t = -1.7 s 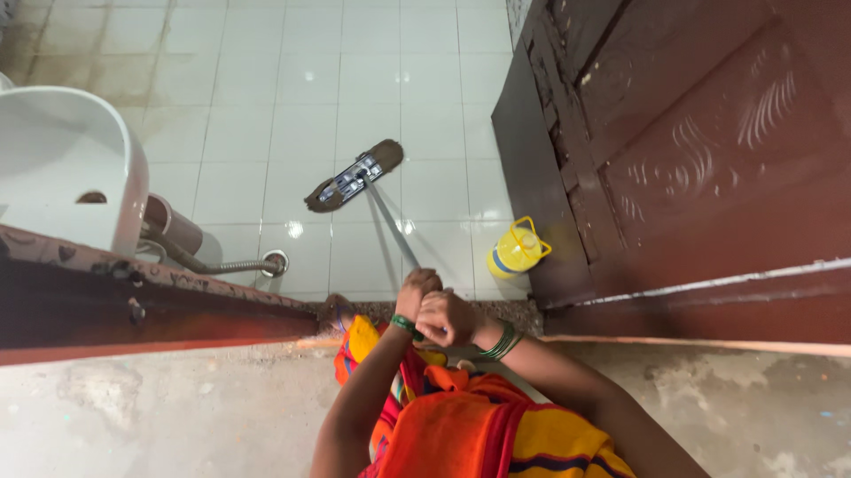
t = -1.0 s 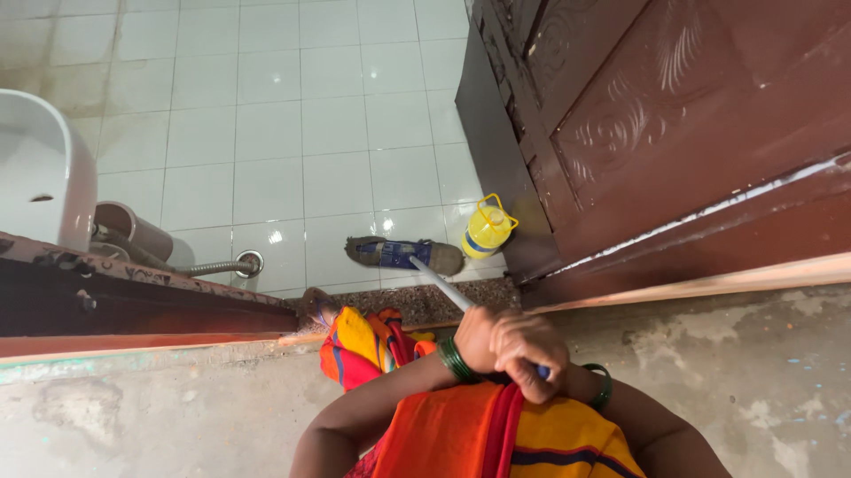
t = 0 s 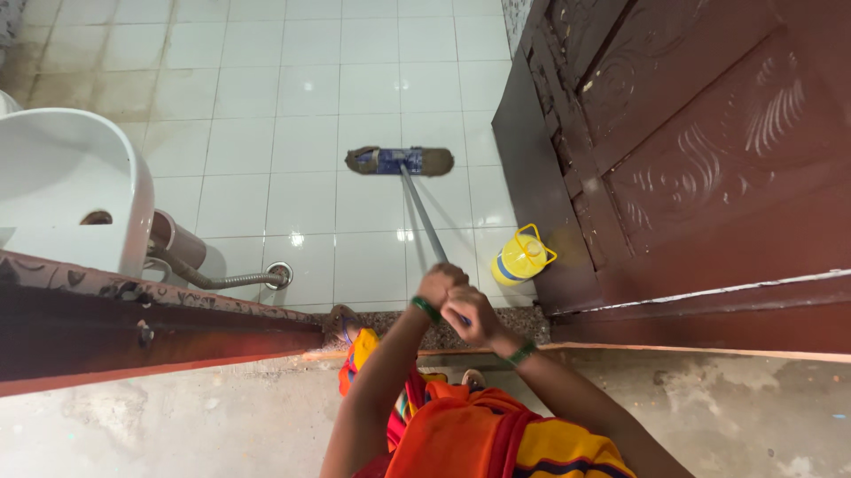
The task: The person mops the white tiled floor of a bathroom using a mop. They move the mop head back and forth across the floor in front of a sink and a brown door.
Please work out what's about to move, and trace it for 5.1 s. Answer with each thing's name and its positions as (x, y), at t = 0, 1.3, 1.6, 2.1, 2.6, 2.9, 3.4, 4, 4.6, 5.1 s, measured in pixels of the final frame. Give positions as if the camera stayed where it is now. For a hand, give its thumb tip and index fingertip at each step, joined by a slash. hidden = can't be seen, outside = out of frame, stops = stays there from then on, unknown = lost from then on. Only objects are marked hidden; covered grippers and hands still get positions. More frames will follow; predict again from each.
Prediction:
flat mop with blue head and grey handle: (404, 170) (439, 159) (386, 125) (297, 212) (371, 332) (402, 364) (330, 278) (326, 312) (430, 450) (390, 269)
left hand: (468, 282)/(464, 287) (477, 242)/(469, 242) (433, 198)/(423, 201) (420, 287)/(411, 288) (523, 384)/(514, 363) (552, 438)/(545, 415) (424, 352)/(415, 357) (420, 425)/(418, 421) outside (438, 384)/(431, 378)
right hand: (442, 309)/(450, 316) (435, 242)/(432, 244) (385, 201)/(390, 208) (399, 312)/(399, 319) (515, 399)/(505, 407) outside (390, 375)/(388, 378) outside outside (390, 447)/(410, 443)

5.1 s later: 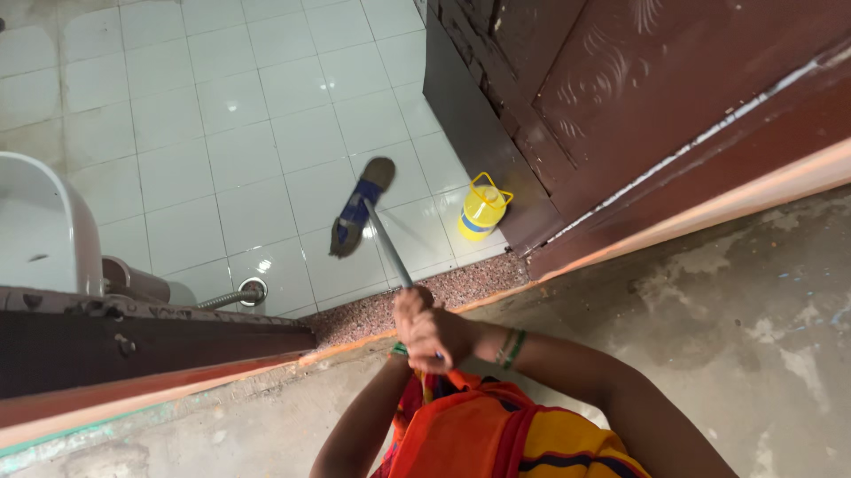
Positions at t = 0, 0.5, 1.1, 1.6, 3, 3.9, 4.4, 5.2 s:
flat mop with blue head and grey handle: (370, 208) (392, 177) (464, 325) (408, 271) (402, 328) (280, 191) (400, 274) (384, 165)
left hand: (441, 306)/(433, 303) (448, 282)/(439, 283) (593, 376)/(582, 364) (514, 340)/(505, 332) (559, 374)/(540, 364) (382, 266)/(372, 270) (518, 339)/(501, 340) (456, 271)/(444, 268)
right hand: (412, 359)/(429, 353) (418, 320)/(425, 323) (640, 415)/(612, 417) (516, 377)/(514, 376) (571, 405)/(554, 408) (360, 304)/(369, 308) (508, 377)/(501, 381) (430, 277)/(423, 272)

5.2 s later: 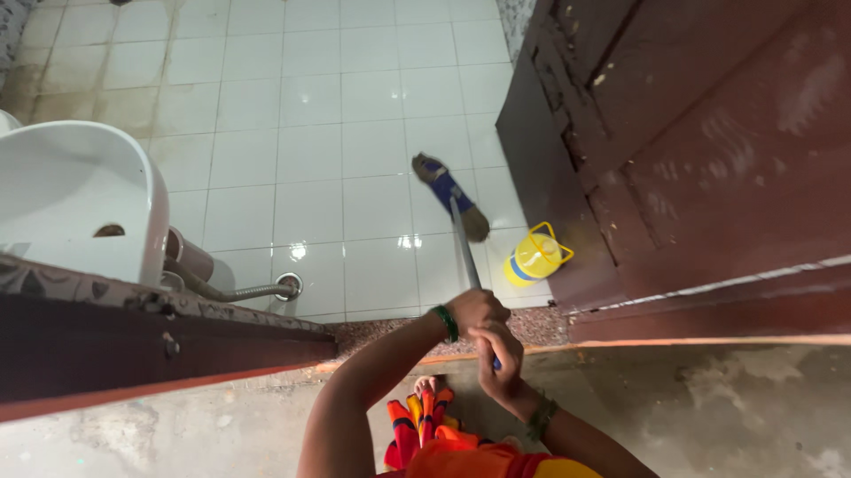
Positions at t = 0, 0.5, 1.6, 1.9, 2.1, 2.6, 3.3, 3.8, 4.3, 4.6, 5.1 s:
flat mop with blue head and grey handle: (453, 203) (349, 137) (456, 393) (451, 377) (403, 307) (350, 150) (466, 209) (489, 360) (457, 342) (414, 247) (430, 251)
left hand: (505, 329)/(492, 322) (429, 253)/(419, 252) (624, 461)/(610, 448) (581, 451)/(571, 438) (505, 391)/(497, 389) (426, 249)/(419, 249) (529, 329)/(518, 322) (617, 462)/(606, 446) (562, 444)/(550, 420) (483, 332)/(476, 330) (499, 372)/(491, 369)
right hand: (482, 336)/(475, 328) (403, 262)/(401, 266) outside outside outside/(519, 477) (398, 297)/(411, 296) (511, 359)/(512, 366) outside outside (464, 363)/(465, 373) (477, 422)/(476, 425)

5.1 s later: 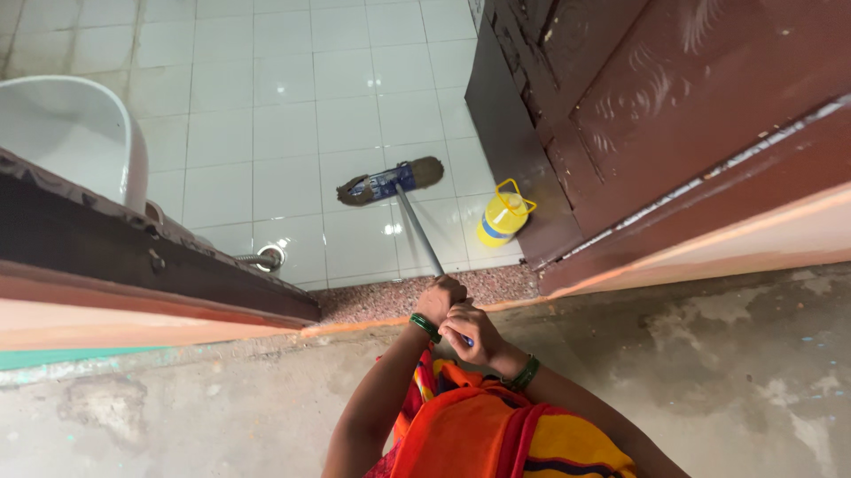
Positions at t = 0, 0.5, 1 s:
flat mop with blue head and grey handle: (399, 187) (467, 296) (435, 249)
left hand: (470, 299)/(463, 298) (573, 352)/(564, 342) (506, 333)/(501, 324)
right hand: (447, 329)/(447, 333) (578, 369)/(562, 375) (492, 368)/(484, 357)

